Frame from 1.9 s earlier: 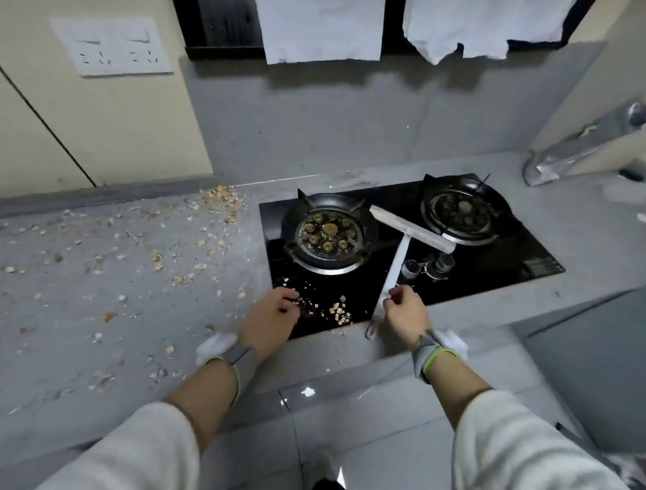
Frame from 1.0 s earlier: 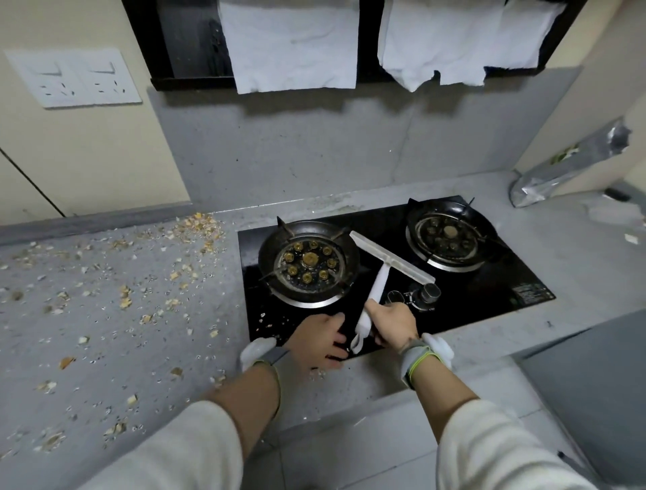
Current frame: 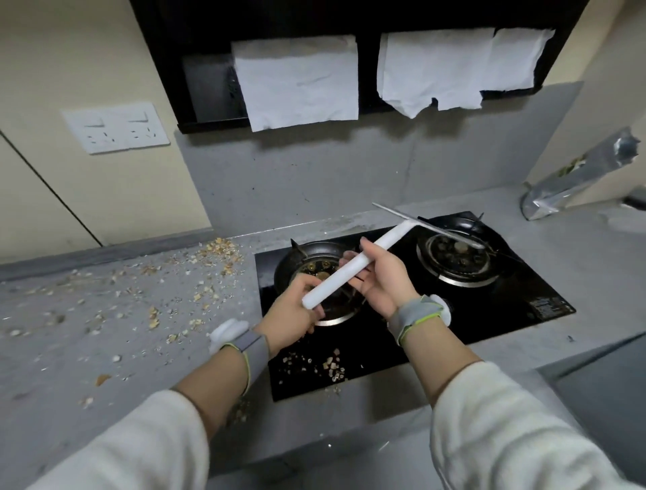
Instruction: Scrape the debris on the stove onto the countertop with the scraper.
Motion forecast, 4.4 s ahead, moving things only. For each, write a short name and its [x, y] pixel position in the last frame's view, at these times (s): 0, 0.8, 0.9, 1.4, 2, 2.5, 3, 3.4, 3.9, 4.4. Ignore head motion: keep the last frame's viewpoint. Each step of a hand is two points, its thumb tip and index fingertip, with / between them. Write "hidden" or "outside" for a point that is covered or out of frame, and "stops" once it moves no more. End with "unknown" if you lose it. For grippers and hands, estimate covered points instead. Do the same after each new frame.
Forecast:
white squeegee scraper: [384, 243] [379, 381] [371, 374] [318, 384] [208, 374] [250, 374] [179, 375] [222, 410] [203, 412] [327, 459]
yellowish crumb debris: [172, 308] [172, 308] [172, 308] [172, 308] [164, 315] [164, 314] [161, 316] stops
left hand: [318, 312]/[324, 287] [333, 401]/[329, 412] [330, 396]/[323, 407] [257, 403]/[258, 410] [151, 396]/[152, 408] [206, 405]/[211, 409] [121, 404]/[120, 418] [166, 418]/[169, 423] [137, 424]/[145, 426] [260, 449]/[265, 453]
right hand: [357, 242]/[355, 249] [360, 375]/[359, 379] [358, 368]/[356, 372] [302, 377]/[294, 385] [203, 363]/[194, 373] [248, 365]/[239, 376] [179, 364]/[168, 379] [229, 390]/[217, 400] [207, 390]/[193, 402] [358, 431]/[344, 437]

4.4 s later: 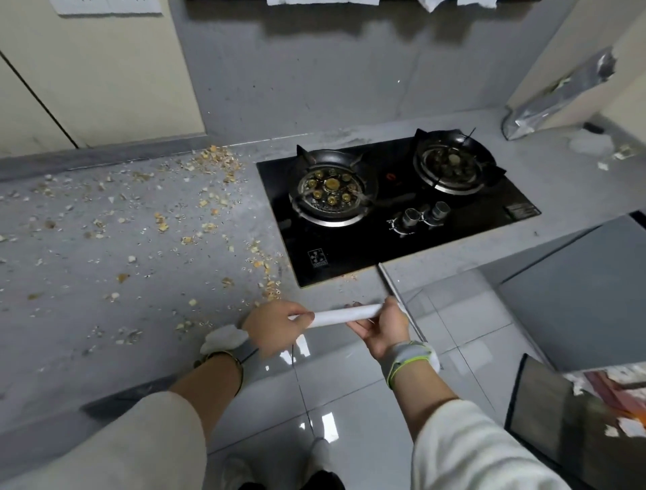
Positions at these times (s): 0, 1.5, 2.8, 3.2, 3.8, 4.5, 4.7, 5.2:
white squeegee scraper: [369, 310] [235, 344] [238, 272] [224, 263] [222, 254] [209, 256] [231, 269] [172, 269]
yellowish crumb debris: [177, 222] [125, 242] [132, 210] [142, 208] [143, 205] [142, 208] [139, 213] [126, 216]
left hand: [311, 309]/[311, 315] [164, 355]/[164, 365] [173, 271]/[169, 283] [164, 269]/[155, 287] [160, 253]/[157, 265] [147, 252]/[140, 266] [164, 261]/[162, 271] [97, 253]/[104, 255]
right hand: [386, 296]/[372, 302] [253, 322]/[240, 332] [256, 260]/[244, 266] [241, 251]/[229, 260] [237, 244]/[225, 251] [225, 243]/[215, 252] [247, 261]/[235, 266] [191, 259]/[180, 265]

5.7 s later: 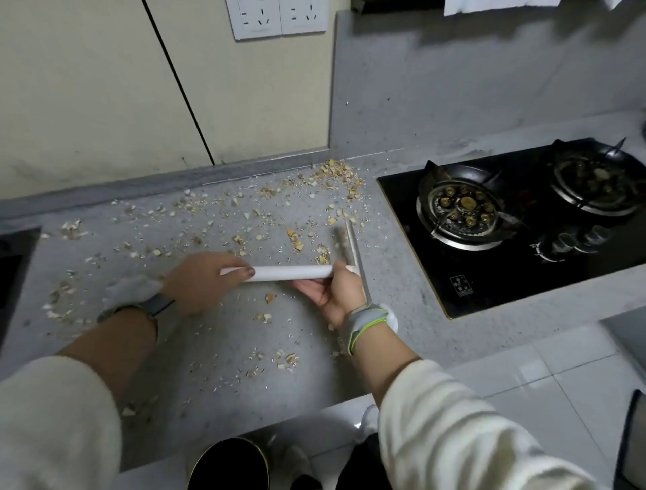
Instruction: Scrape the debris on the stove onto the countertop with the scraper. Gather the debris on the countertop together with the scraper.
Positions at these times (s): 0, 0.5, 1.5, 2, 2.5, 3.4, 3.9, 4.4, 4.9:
white squeegee scraper: [323, 272] [373, 232] [354, 210] [333, 198] [350, 173] [337, 161] [365, 162] [387, 158] [372, 166]
yellowish crumb debris: [296, 240] [328, 250] [323, 245] [322, 242] [323, 222] [321, 222] [333, 178] [335, 191] [334, 210]
left hand: [251, 263]/[252, 262] [321, 217]/[308, 225] [303, 199]/[299, 207] [284, 183]/[283, 188] [303, 144]/[295, 149] [284, 142]/[278, 146] [363, 192]/[355, 197] [387, 194]/[387, 202] [327, 218]/[321, 215]
right hand: [332, 259]/[318, 269] [382, 225]/[371, 231] [364, 204]/[353, 212] [339, 192]/[326, 199] [360, 172]/[344, 172] [345, 158]/[331, 165] [352, 177]/[350, 183] [388, 166]/[387, 170] [372, 176]/[369, 186]

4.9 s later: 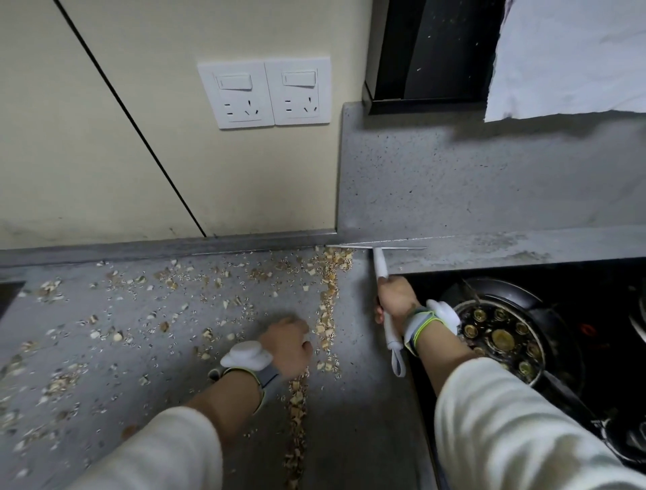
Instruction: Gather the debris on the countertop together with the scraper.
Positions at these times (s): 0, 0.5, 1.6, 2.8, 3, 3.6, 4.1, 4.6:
white squeegee scraper: [382, 270] [363, 275] [335, 274] [265, 343] [237, 371] [306, 304] [282, 291] [203, 312]
yellowish crumb debris: [325, 318] [323, 296] [302, 290] [288, 343] [265, 380] [273, 377] [233, 284] [264, 349]
left hand: [310, 336]/[308, 324] [319, 329]/[331, 330] [346, 334]/[332, 330] [203, 409]/[211, 401] [166, 433]/[174, 427] [258, 339]/[252, 356] [223, 308]/[213, 326] [162, 371]/[156, 393]
right hand: [380, 280]/[374, 294] [364, 286]/[356, 304] [337, 287]/[331, 298] [241, 357]/[243, 358] [210, 385]/[220, 381] [293, 307]/[289, 301] [255, 292]/[251, 293] [182, 332]/[190, 336]

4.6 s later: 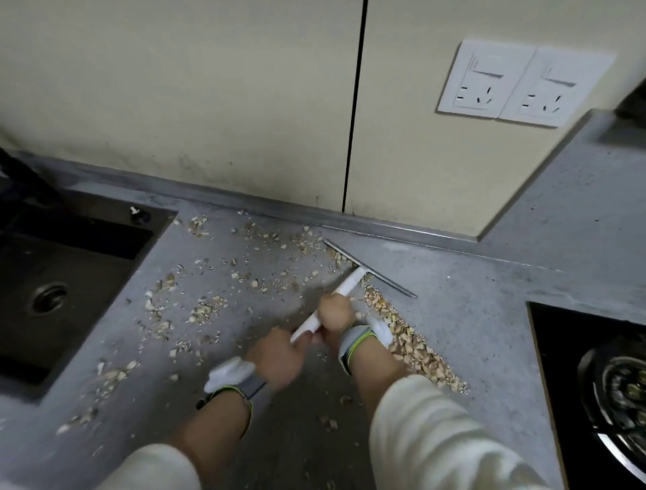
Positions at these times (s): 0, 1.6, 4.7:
white squeegee scraper: [347, 285] [232, 281] [146, 229]
yellowish crumb debris: [404, 338] [320, 313] [219, 283]
left hand: [310, 329]/[293, 347] [199, 337]/[185, 360] [117, 281]/[106, 300]
right hand: [325, 297]/[323, 303] [225, 295]/[214, 301] [152, 246]/[147, 250]

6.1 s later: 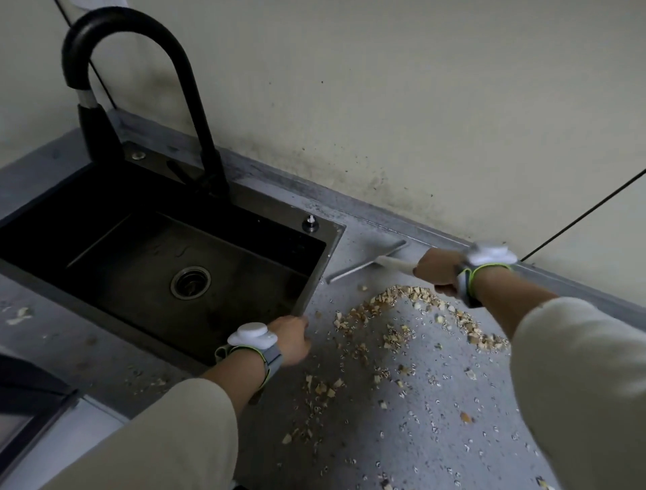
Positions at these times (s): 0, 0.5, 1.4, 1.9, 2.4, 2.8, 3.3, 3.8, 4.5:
white squeegee scraper: [394, 265] [369, 233] [383, 251] [386, 262] [423, 319] [459, 301] [468, 375] [503, 417] [580, 361]
yellowish crumb debris: [409, 301] [391, 300] [383, 301] [383, 306] [397, 333] [418, 328] [545, 376] [535, 435] [535, 385]
left hand: [310, 334]/[306, 324] [302, 348]/[298, 348] [303, 337]/[297, 337] [310, 342]/[312, 334] [313, 357]/[322, 346] [363, 369]/[369, 367] [443, 437]/[457, 440] outside [579, 415]/[590, 452]
right hand: [421, 270]/[426, 276] [388, 249]/[387, 253] [398, 264]/[405, 276] [402, 277]/[407, 294] [460, 332]/[460, 340] [478, 330]/[467, 332] [471, 408]/[468, 417] [495, 449]/[493, 457] [555, 370]/[543, 377]

